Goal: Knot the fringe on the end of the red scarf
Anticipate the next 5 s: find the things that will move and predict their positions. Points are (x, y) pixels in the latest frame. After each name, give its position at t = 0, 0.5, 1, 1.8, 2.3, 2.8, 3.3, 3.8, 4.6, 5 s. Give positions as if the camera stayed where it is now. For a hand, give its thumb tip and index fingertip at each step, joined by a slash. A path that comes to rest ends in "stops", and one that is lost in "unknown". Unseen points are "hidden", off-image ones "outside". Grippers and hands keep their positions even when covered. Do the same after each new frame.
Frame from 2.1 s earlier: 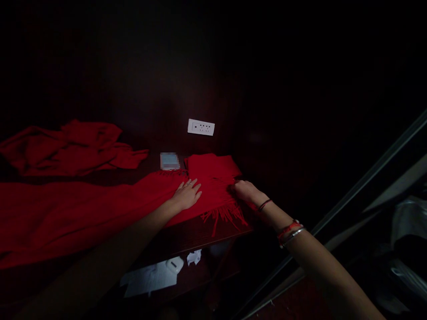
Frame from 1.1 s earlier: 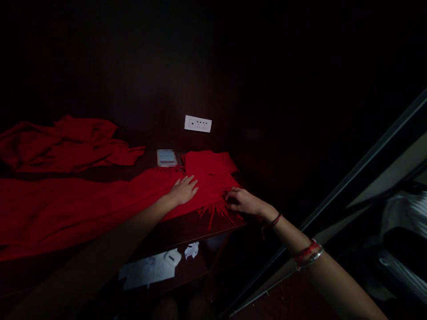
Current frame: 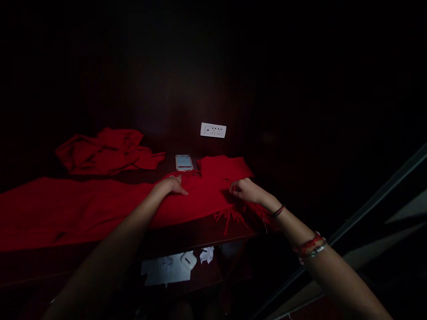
long red fringed scarf: (130, 205) (129, 201) (129, 201) (131, 201) (132, 201) (142, 198) (143, 208) (148, 199) (134, 205) (136, 203)
left hand: (187, 191)/(182, 177) (189, 172)/(192, 171) (190, 183)/(188, 178) (196, 181)/(195, 185) (204, 190)/(202, 182) (153, 179)/(158, 177) (143, 207)/(153, 208) (133, 182)/(144, 181) (189, 191)/(188, 188) (205, 192)/(199, 182)
right hand: (233, 193)/(229, 195) (202, 182)/(200, 167) (234, 170)/(227, 168) (219, 171)/(220, 169) (213, 190)/(210, 186) (227, 165)/(226, 166) (240, 187)/(238, 189) (242, 187)/(240, 188) (226, 190)/(222, 181) (249, 180)/(247, 180)

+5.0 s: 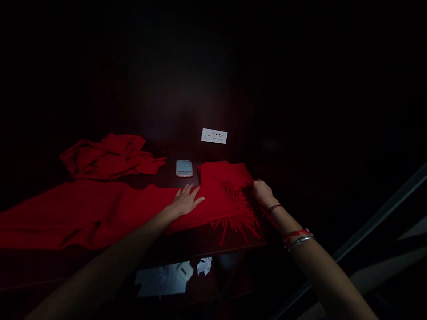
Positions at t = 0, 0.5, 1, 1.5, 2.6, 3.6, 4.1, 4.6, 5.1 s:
left hand: (203, 199)/(198, 188) (201, 197)/(195, 186) (193, 192)/(190, 186) (187, 186)/(188, 185) (204, 202)/(198, 191) unknown
right hand: (249, 188)/(248, 188) (232, 188)/(229, 189) (226, 184)/(223, 183) (221, 191)/(223, 193) (234, 208)/(229, 207) (239, 193)/(234, 195) (225, 188)/(220, 187) (249, 180)/(249, 181) (239, 186)/(240, 188)

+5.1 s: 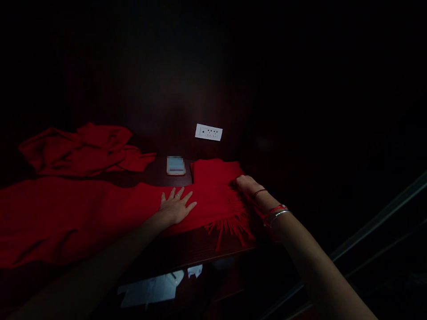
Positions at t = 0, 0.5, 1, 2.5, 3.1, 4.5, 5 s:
right hand: (234, 186)/(234, 187) (236, 212)/(228, 213) (243, 201)/(238, 198) (241, 206)/(237, 206) (238, 213)/(232, 213) (233, 198)/(230, 199) (228, 196)/(223, 198)

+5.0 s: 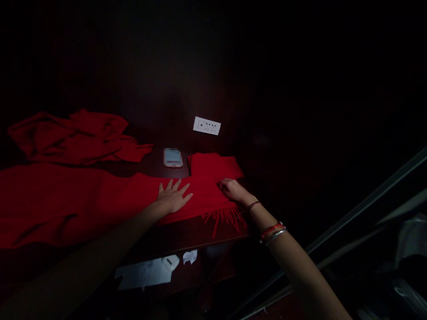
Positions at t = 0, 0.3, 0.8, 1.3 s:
right hand: (223, 188)/(219, 190) (225, 180)/(221, 174) stops

